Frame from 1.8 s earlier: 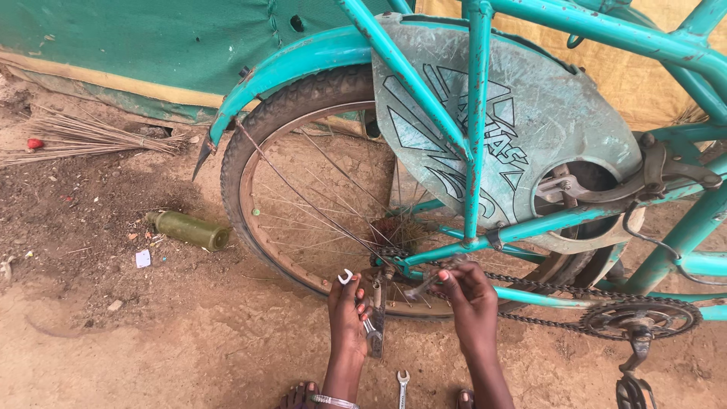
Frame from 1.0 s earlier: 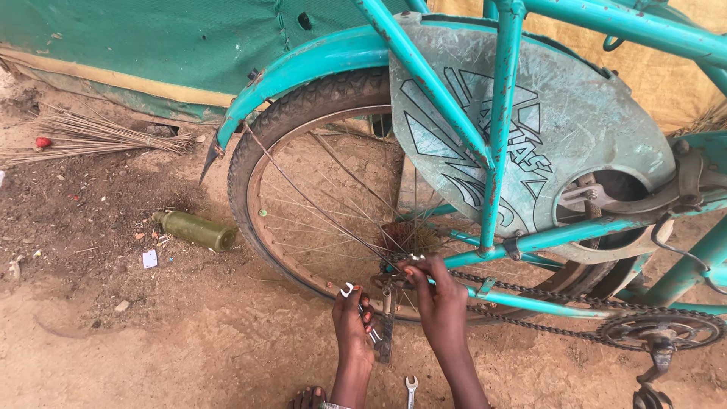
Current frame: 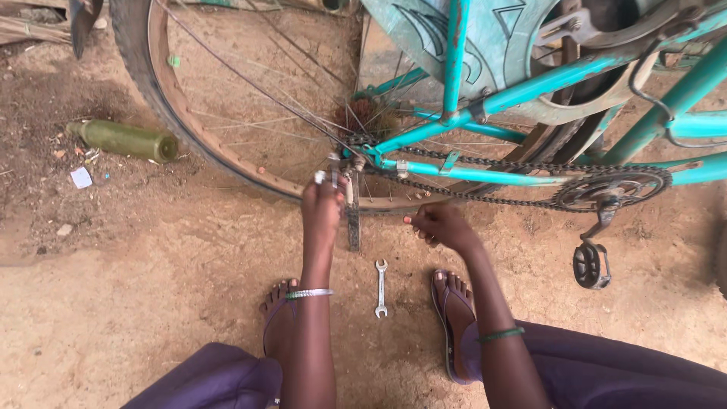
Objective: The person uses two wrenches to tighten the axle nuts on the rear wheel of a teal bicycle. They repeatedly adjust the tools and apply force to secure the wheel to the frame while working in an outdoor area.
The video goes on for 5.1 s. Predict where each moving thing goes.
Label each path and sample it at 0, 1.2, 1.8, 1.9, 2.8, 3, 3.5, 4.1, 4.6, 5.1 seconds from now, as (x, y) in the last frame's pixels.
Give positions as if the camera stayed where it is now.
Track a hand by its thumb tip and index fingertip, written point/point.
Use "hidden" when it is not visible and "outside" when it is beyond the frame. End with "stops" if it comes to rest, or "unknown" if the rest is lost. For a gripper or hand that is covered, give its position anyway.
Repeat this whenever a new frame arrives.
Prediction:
bunch of steel wrenches: (328, 182) (282, 207) (280, 208) (279, 207) (293, 207) (296, 208) (279, 217) (276, 219) (297, 213) (287, 209)
silver open-ended wrench: (382, 289) (359, 267) (359, 271) (358, 271) (309, 251) (277, 225) (258, 189) (210, 140) (207, 139) (244, 177)
left hand: (328, 180)/(342, 183) (266, 196)/(267, 189) (264, 197)/(265, 191) (264, 197)/(265, 191) (277, 195)/(278, 190) (281, 194)/(283, 191) (265, 206)/(266, 198) (261, 208)/(261, 203) (284, 203)/(283, 195) (273, 198)/(271, 191)
right hand: (411, 220)/(422, 231) (367, 273)/(378, 274) (365, 276)/(378, 275) (364, 275)/(380, 273) (359, 249)/(356, 249) (388, 205)/(388, 204) (388, 178)/(394, 174) (383, 167)/(384, 164) (375, 161)/(384, 165) (370, 168)/(376, 178)

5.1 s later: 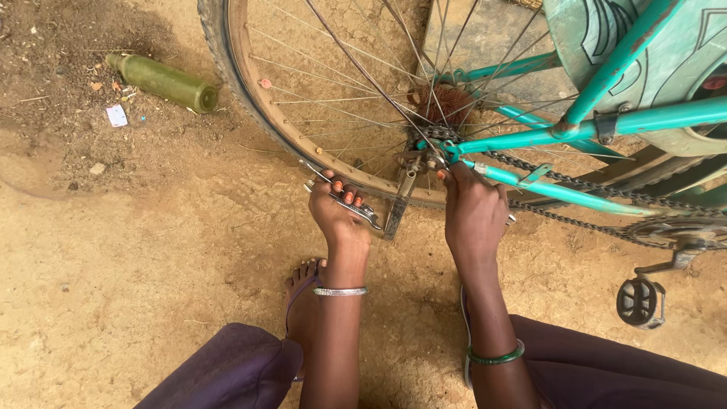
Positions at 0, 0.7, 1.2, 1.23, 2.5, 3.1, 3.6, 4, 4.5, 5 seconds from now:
bunch of steel wrenches: (343, 199) (425, 204) (420, 200) (421, 200) (413, 203) (430, 203) (436, 197) (434, 238) (466, 231) (453, 251)
silver open-ended wrench: (468, 185) (472, 175) (479, 175) (480, 175) (472, 173) (474, 183) (528, 191) (501, 195) (500, 198) (514, 217)
left hand: (330, 184)/(330, 176) (440, 179)/(444, 176) (439, 165)/(438, 171) (440, 165)/(438, 171) (427, 170)/(425, 188) (459, 180)/(451, 182) (475, 181)/(459, 182) (422, 196)/(431, 205) (434, 158)/(453, 172) (461, 272)/(461, 268)
right hand: (450, 169)/(452, 181) (454, 166)/(463, 160) (496, 173)/(508, 175) (497, 176)/(510, 177) (488, 185)/(496, 182) (484, 194)/(496, 196) (511, 195)/(521, 193) (492, 201)/(509, 206) (493, 201)/(491, 216) (488, 277)/(466, 281)

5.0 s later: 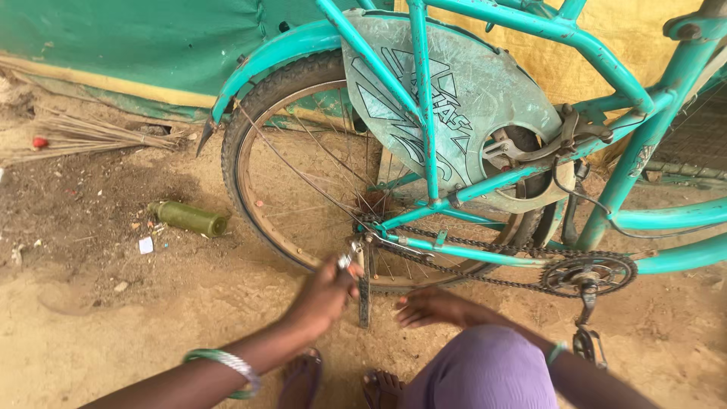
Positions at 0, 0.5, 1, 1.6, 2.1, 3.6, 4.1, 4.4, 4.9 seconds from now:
bunch of steel wrenches: (346, 261) (393, 308) (400, 324) (371, 322) (335, 327) (345, 260) (343, 256) (338, 249) (323, 218)
silver open-ended wrench: (401, 247) (401, 247) (401, 247) (398, 312) (360, 319) hidden hidden hidden (394, 240)
left hand: (349, 271)/(355, 274) (399, 278)/(408, 284) (406, 320)/(411, 335) (384, 339)/(382, 343) (339, 320)/(341, 317) (346, 257)/(356, 259) (344, 256)/(355, 257) (341, 249)/(352, 250) (334, 211)/(341, 207)
right hand: (403, 297)/(396, 306) (402, 335)/(400, 328) (444, 285)/(447, 287) (416, 336)/(412, 345) (367, 336)/(357, 333) (375, 342)/(375, 336) (382, 341)/(387, 336) (380, 341)/(382, 339) (407, 260)/(414, 251)

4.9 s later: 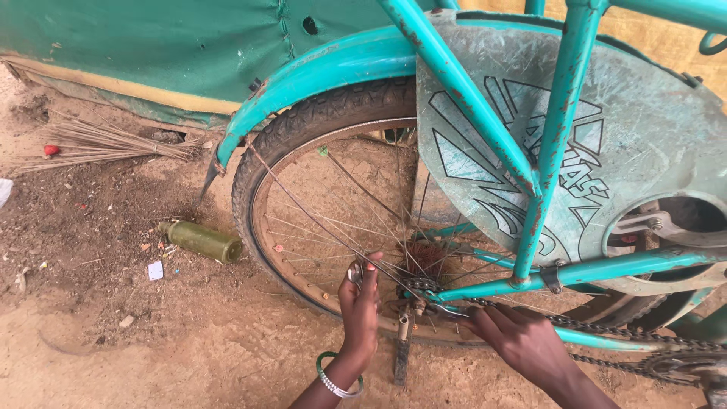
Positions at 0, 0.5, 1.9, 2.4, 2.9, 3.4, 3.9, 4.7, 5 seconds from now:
bunch of steel wrenches: (357, 274) (337, 269) (338, 266) (337, 264) (336, 263) (336, 266) (390, 339) (421, 330) (391, 342)
silver open-ended wrench: (460, 315) (440, 316) (444, 315) (443, 312) (442, 309) (442, 310) (453, 312) (459, 309) (460, 316)
left hand: (372, 266)/(380, 256) (356, 259)/(365, 256) (358, 258)/(367, 256) (359, 256)/(367, 255) (359, 254)/(365, 252) (356, 257)/(363, 257) (388, 322)/(400, 315) (431, 332)/(441, 318) (426, 326)/(426, 303)
right hand: (472, 333)/(482, 319) (468, 323)/(458, 308) (464, 325)/(460, 309) (461, 328)/(461, 315) (451, 318)/(458, 313) (440, 316)/(460, 318) (469, 344)/(490, 318) (546, 378)/(547, 360) (539, 386)/(543, 369)

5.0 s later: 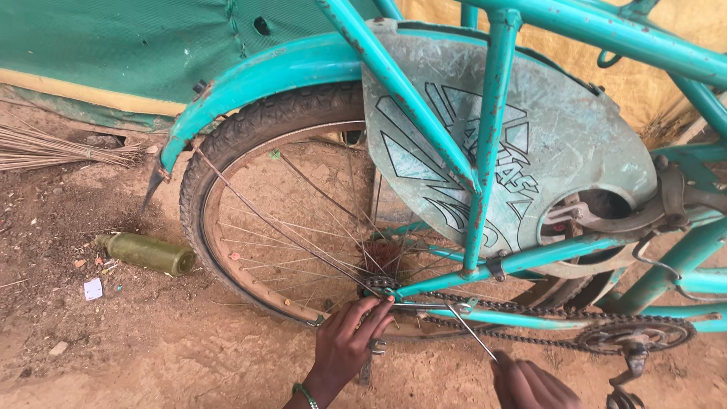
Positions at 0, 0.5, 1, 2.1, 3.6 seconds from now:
long steel wrench: (474, 334) (496, 331) (472, 322) (481, 330) (487, 320)
silver open-ended wrench: (423, 307) (427, 303) (427, 301) (428, 293) (430, 293)
right hand: (496, 367)/(500, 351) (507, 360)/(518, 358) (492, 360)/(493, 348) (500, 357)/(501, 353) (494, 347)/(491, 339)

